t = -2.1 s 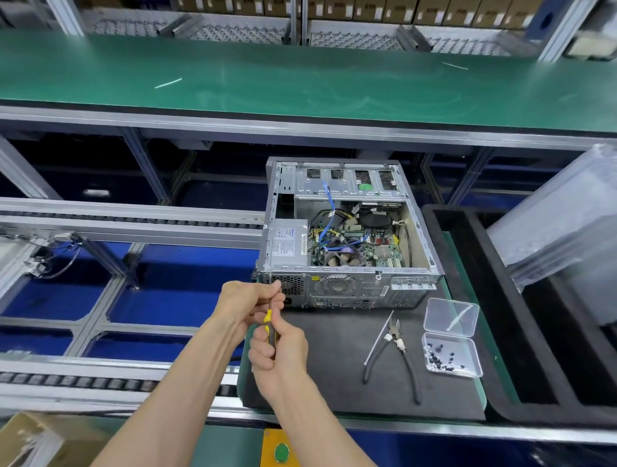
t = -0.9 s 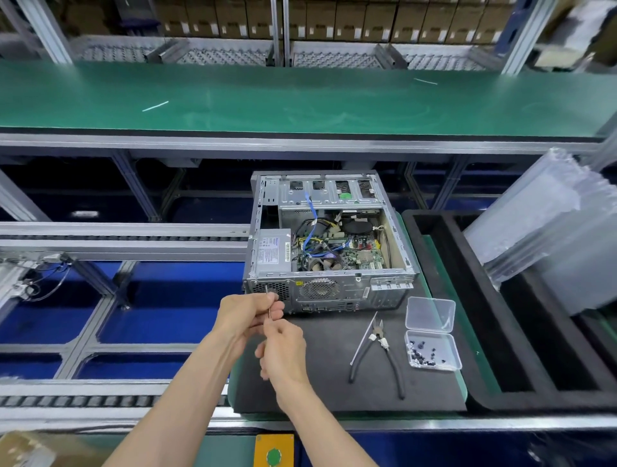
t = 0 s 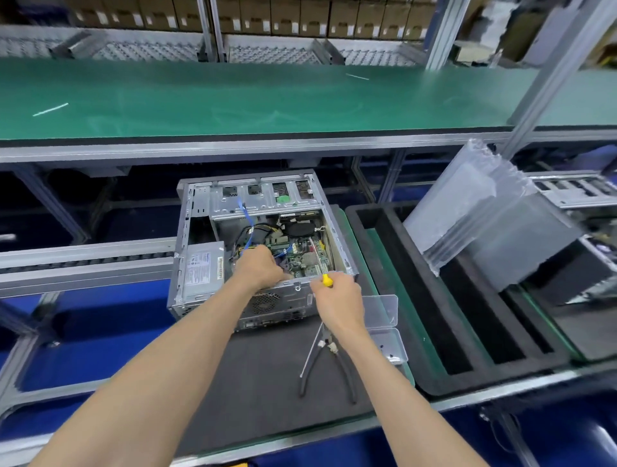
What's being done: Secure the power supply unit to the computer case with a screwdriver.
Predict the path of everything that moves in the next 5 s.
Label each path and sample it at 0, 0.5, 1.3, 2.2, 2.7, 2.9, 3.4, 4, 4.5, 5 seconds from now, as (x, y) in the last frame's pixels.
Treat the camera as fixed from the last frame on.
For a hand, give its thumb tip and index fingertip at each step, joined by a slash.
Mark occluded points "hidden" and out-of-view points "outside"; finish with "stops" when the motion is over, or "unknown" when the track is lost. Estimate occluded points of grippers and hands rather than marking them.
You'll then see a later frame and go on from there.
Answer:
yellow-handled screwdriver: (326, 277) (316, 248) (323, 247) (319, 249) (321, 248) (321, 248) (342, 258) (410, 317) (405, 340) (391, 337)
black cooling fan: (264, 275) (264, 275) (269, 275) (281, 258) (262, 260) (271, 270) (261, 267) (257, 276) stops
blue SATA cable: (251, 228) (260, 217) (281, 224) stops
left hand: (290, 273)/(271, 277) (263, 210)/(262, 222) (279, 276)/(280, 269) (294, 255)/(294, 243) (282, 249)/(281, 241) (282, 261)/(281, 261) (288, 273)/(286, 288) (361, 336)/(363, 335) (368, 346)/(370, 347) (366, 358)/(369, 345)
right hand: (320, 284)/(327, 296) (312, 249)/(304, 253) (318, 252)/(316, 261) (308, 258)/(306, 251) (316, 257)/(308, 254) (318, 256)/(309, 257) (335, 268)/(324, 259) (402, 334)/(394, 326) (402, 354)/(399, 355) (382, 345)/(399, 351)

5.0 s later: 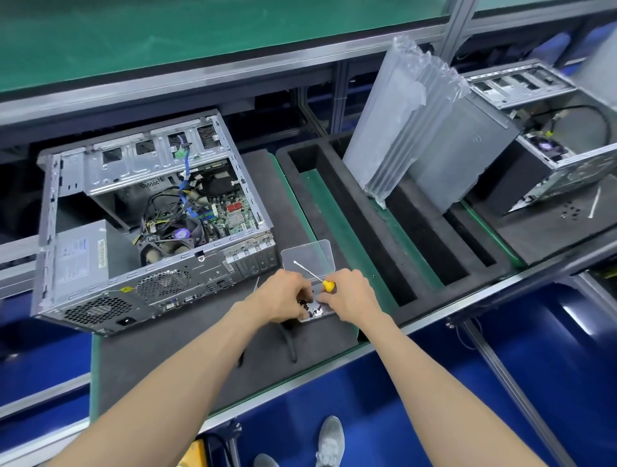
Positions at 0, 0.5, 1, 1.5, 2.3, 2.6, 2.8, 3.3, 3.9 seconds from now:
yellow-handled screwdriver: (328, 285) (333, 278) (331, 288) (326, 289) (340, 277) (342, 281) (334, 288) (331, 295) (330, 295)
left hand: (304, 312)/(307, 298) (297, 300)/(308, 295) (306, 312)/(304, 307) (300, 289)/(302, 297) (297, 282)/(296, 290) (284, 292)/(299, 289) (286, 294)/(286, 302) (297, 304)/(296, 306) (295, 297)/(299, 285)
right hand: (321, 295)/(336, 298) (341, 287)/(331, 293) (330, 296)/(335, 301) (326, 301)/(337, 300) (345, 285)/(352, 290) (342, 297)/(349, 293) (332, 307)/(345, 287) (336, 302)/(342, 286) (351, 301)/(345, 292)

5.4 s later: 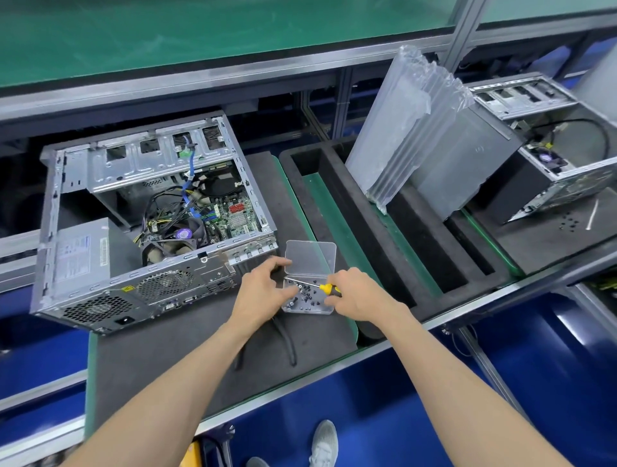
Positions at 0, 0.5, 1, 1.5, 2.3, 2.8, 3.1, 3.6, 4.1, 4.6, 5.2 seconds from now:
yellow-handled screwdriver: (325, 288) (356, 268) (329, 268) (331, 271) (333, 271) (333, 269) (333, 268) (333, 265) (333, 263) (343, 260) (372, 254)
left hand: (294, 288)/(293, 268) (295, 270)/(299, 278) (264, 297)/(280, 268) (280, 291)/(295, 294) (278, 294)/(304, 306) (269, 292)/(285, 303) (268, 288)/(297, 299) (273, 282)/(294, 283) (273, 282)/(295, 279) (278, 287)/(297, 283) (311, 293)/(319, 287)
right hand: (329, 297)/(342, 297) (362, 277)/(370, 280) (330, 284)/(330, 283) (334, 286)/(333, 286) (332, 286)/(332, 285) (332, 284)/(332, 282) (332, 283)/(332, 281) (333, 280)/(333, 279) (334, 279)/(332, 277) (344, 276)/(342, 275) (370, 269)/(368, 271)

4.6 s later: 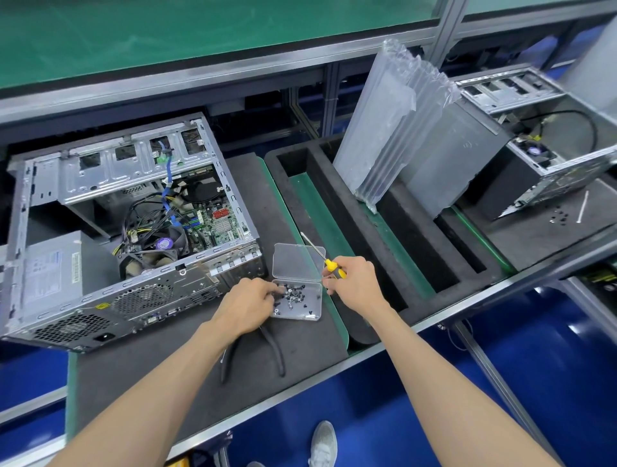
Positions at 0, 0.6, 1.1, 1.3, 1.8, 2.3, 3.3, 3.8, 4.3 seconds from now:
yellow-handled screwdriver: (331, 265) (361, 257) (391, 245) (386, 243) (336, 243) (330, 247) (277, 254) (166, 327) (169, 324)
clear plastic screw box: (298, 282) (300, 281) (300, 276) (303, 271) (306, 278) (307, 276) (280, 290) stops
left hand: (264, 295)/(284, 289) (299, 300)/(307, 292) (314, 285)/(308, 286) (319, 271)/(309, 280) (308, 262)/(306, 270) (309, 261)/(304, 270) (248, 271)/(272, 276) (157, 348)/(166, 341) (170, 341)/(188, 334)
right hand: (333, 281)/(330, 280) (359, 273)/(357, 275) (386, 255)/(382, 259) (384, 254)/(381, 260) (338, 251)/(345, 257) (335, 258)/(339, 260) (260, 270)/(263, 279) (153, 350)/(163, 350) (175, 337)/(175, 337)

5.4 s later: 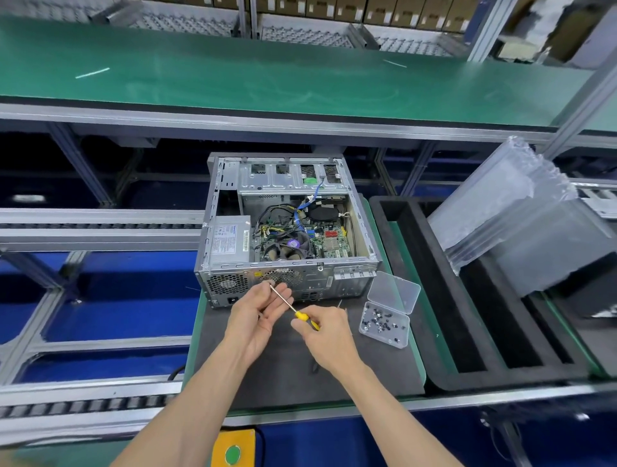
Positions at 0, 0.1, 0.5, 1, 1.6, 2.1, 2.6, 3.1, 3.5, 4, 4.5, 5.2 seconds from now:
yellow-handled screwdriver: (300, 315) (302, 315) (302, 312) (327, 289) (336, 289) (334, 290) (321, 310) (322, 315) (317, 312) (318, 309) (342, 312) (344, 307)
black cooling fan: (281, 252) (281, 252) (281, 252) (281, 252) (288, 255) (283, 255) (286, 257) (288, 258) (286, 258) (285, 261) (301, 265) (300, 265)
small screw: (270, 285) (272, 287) (276, 281) (309, 248) (320, 251) (320, 251) (306, 269) (308, 277) (306, 275) (306, 272) (324, 275) (326, 275)
left hand: (268, 286)/(275, 285) (268, 286)/(276, 285) (268, 290)/(283, 284) (282, 266)/(261, 284) (313, 253)/(293, 245) (298, 245)/(280, 243) (314, 248)/(297, 258) (316, 253)/(299, 251) (310, 255)/(292, 262) (291, 283)/(283, 253) (313, 284)/(299, 261) (313, 285)/(302, 271)
right hand: (294, 317)/(293, 321) (296, 318)/(296, 322) (301, 313)/(303, 336) (323, 287)/(316, 301) (329, 286)/(324, 298) (328, 288)/(322, 298) (316, 309)/(319, 312) (316, 313)/(318, 316) (313, 311)/(315, 314) (310, 311)/(323, 310) (334, 319)/(342, 315) (347, 309)/(352, 324)

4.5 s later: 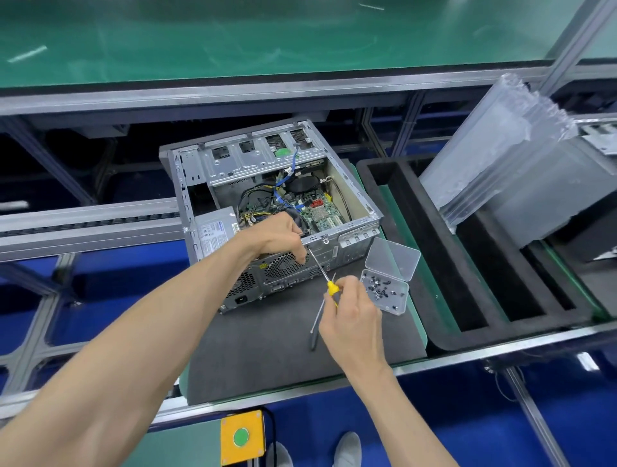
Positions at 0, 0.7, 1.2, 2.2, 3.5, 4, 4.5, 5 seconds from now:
right hand: (324, 295)/(332, 290) (337, 283)/(343, 298) (333, 283)/(341, 298) (329, 277)/(321, 292) (330, 274)/(321, 294) (328, 281)/(333, 302) (327, 288)/(339, 296) (327, 286)/(340, 293)

